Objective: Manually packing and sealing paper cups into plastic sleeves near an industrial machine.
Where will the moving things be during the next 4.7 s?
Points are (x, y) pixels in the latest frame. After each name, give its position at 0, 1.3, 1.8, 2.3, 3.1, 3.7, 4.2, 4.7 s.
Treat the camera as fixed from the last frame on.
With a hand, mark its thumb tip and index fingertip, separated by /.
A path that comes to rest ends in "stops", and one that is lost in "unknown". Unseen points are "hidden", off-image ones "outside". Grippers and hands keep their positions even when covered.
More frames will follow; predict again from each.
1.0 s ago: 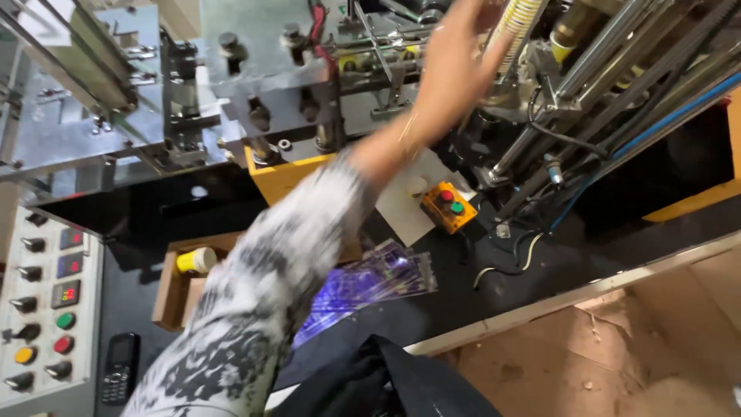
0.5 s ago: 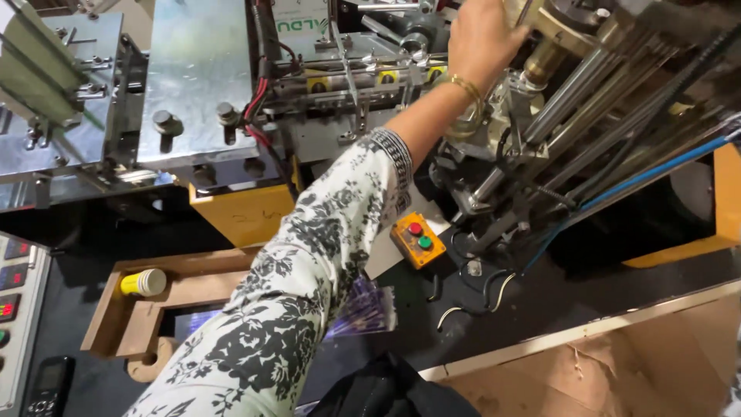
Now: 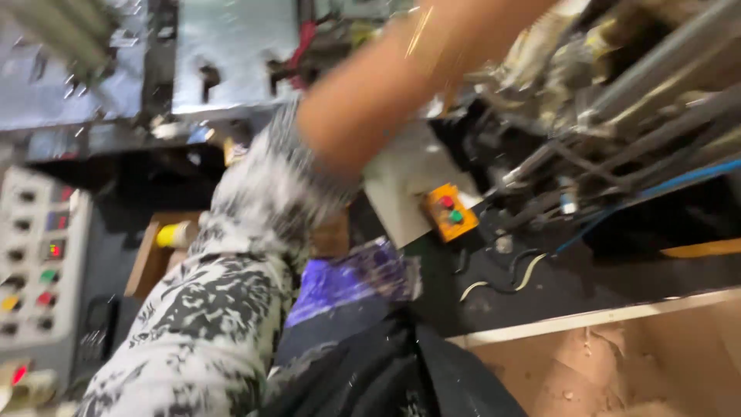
long stack of yellow paper cups: (544, 37) (265, 251) (243, 253) (250, 257) (250, 257) (250, 257) (245, 262) (239, 259)
short stack of yellow paper cups: hidden hidden (336, 261) (262, 304) (275, 298) (254, 301) (227, 301) (227, 301)
left hand: (506, 78)/(544, 0) (267, 265)/(265, 244) (298, 267)/(292, 241) (145, 294)/(118, 269) (272, 309)/(261, 283) (276, 296)/(273, 278) (307, 265)/(315, 255) (274, 346)/(283, 313)
right hand: (709, 139)/(730, 120) (314, 264)/(308, 239) (338, 276)/(337, 246) (258, 326)/(249, 295) (284, 298)/(285, 293) (338, 262)/(341, 258) (321, 299)/(324, 292) (336, 331)/(322, 311)

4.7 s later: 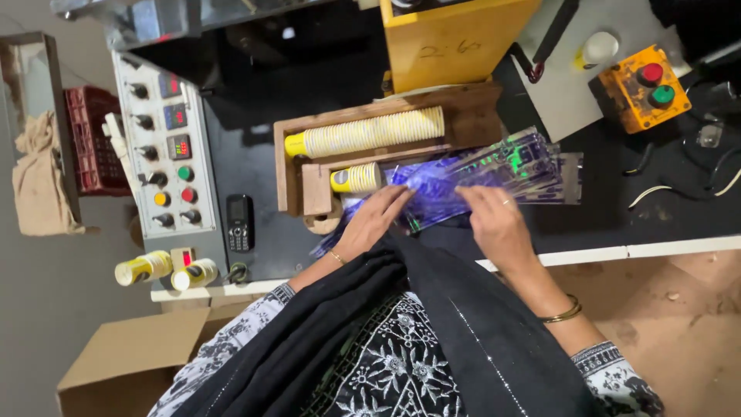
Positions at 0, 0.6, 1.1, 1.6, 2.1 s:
clear plastic sleeve with purple print: (438, 189) (430, 201) (399, 232) (331, 192) (380, 204)
left hand: (399, 223)/(410, 191) (404, 165)/(395, 167) (388, 209)/(384, 202) (168, 191)/(166, 182) (240, 194)/(246, 192)
right hand: (476, 210)/(461, 189) (483, 165)/(483, 161) (406, 195)/(409, 183) (500, 174)/(492, 177) (567, 205)/(545, 220)

